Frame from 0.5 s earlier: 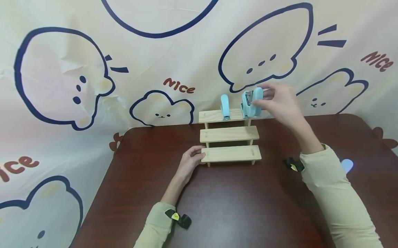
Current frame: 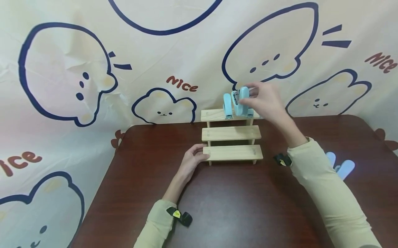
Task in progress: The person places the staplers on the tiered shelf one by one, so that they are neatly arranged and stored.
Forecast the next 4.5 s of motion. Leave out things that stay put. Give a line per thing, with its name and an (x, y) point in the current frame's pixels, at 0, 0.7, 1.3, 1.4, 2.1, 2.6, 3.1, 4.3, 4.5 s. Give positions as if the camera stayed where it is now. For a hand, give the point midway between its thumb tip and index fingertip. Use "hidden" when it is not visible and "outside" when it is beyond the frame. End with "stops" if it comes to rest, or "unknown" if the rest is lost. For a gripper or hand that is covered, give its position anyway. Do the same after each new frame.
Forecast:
turquoise stapler: (240, 101) (223, 102) (213, 105) (212, 105) (208, 108) stops
right hand: (238, 94) (219, 94) (207, 97) (206, 98) (203, 105) (203, 105) (207, 92) (302, 120) (309, 126)

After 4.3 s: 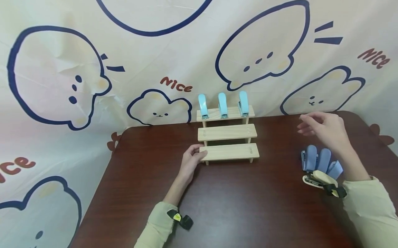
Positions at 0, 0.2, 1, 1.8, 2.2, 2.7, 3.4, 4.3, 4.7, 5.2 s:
periwinkle blue stapler: (309, 158) (309, 158) (309, 158) (305, 158) (305, 155) (304, 151) (304, 136) (299, 117) (288, 111) (272, 114)
right hand: (297, 117) (303, 123) (300, 141) (292, 152) (294, 149) (296, 146) (300, 129) (297, 107) (288, 101) (269, 103)

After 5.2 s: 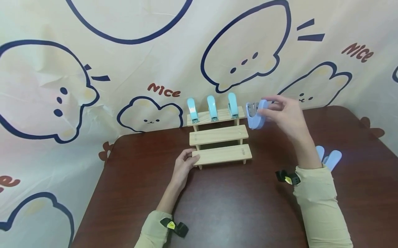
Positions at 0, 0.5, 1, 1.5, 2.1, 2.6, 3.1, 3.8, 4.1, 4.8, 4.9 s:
periwinkle blue stapler: (256, 114) (247, 119) (242, 121) (239, 123) (239, 127) (239, 128) (241, 129) (244, 130) (246, 129) stops
right hand: (257, 103) (247, 109) (242, 111) (239, 115) (237, 118) (238, 119) (239, 120) (242, 120) stops

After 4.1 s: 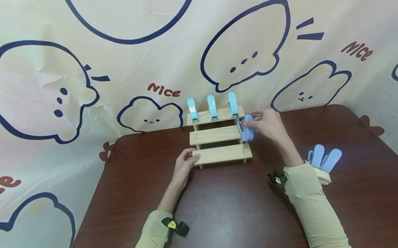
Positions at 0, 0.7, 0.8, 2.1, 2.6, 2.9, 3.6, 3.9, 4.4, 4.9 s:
right hand: (243, 119) (244, 119) (243, 119) (239, 119) (239, 119) (242, 117) (278, 114) (294, 116) (300, 118) (301, 123)

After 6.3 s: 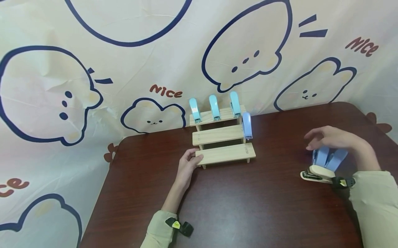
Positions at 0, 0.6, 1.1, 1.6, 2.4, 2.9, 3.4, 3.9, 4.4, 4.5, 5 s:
periwinkle blue stapler: (322, 156) (320, 156) (313, 151) (313, 149) (312, 150) (309, 153) (309, 153) (309, 153) (306, 152) (306, 151) (302, 145)
right hand: (302, 143) (305, 149) (307, 141) (307, 138) (305, 139) (300, 142) (299, 142) (298, 142) (296, 141) (295, 141) (291, 136)

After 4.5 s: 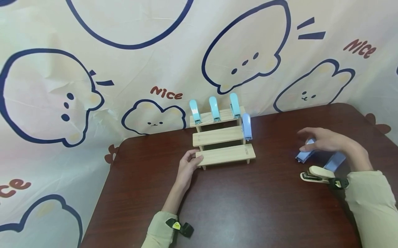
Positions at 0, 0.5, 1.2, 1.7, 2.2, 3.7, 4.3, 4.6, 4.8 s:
periwinkle blue stapler: (305, 152) (302, 146) (301, 145) (301, 144) (298, 142) (287, 114) (273, 110) (259, 111) (251, 113)
right hand: (295, 142) (291, 137) (294, 134) (294, 137) (293, 136) (285, 105) (273, 99) (258, 100) (251, 104)

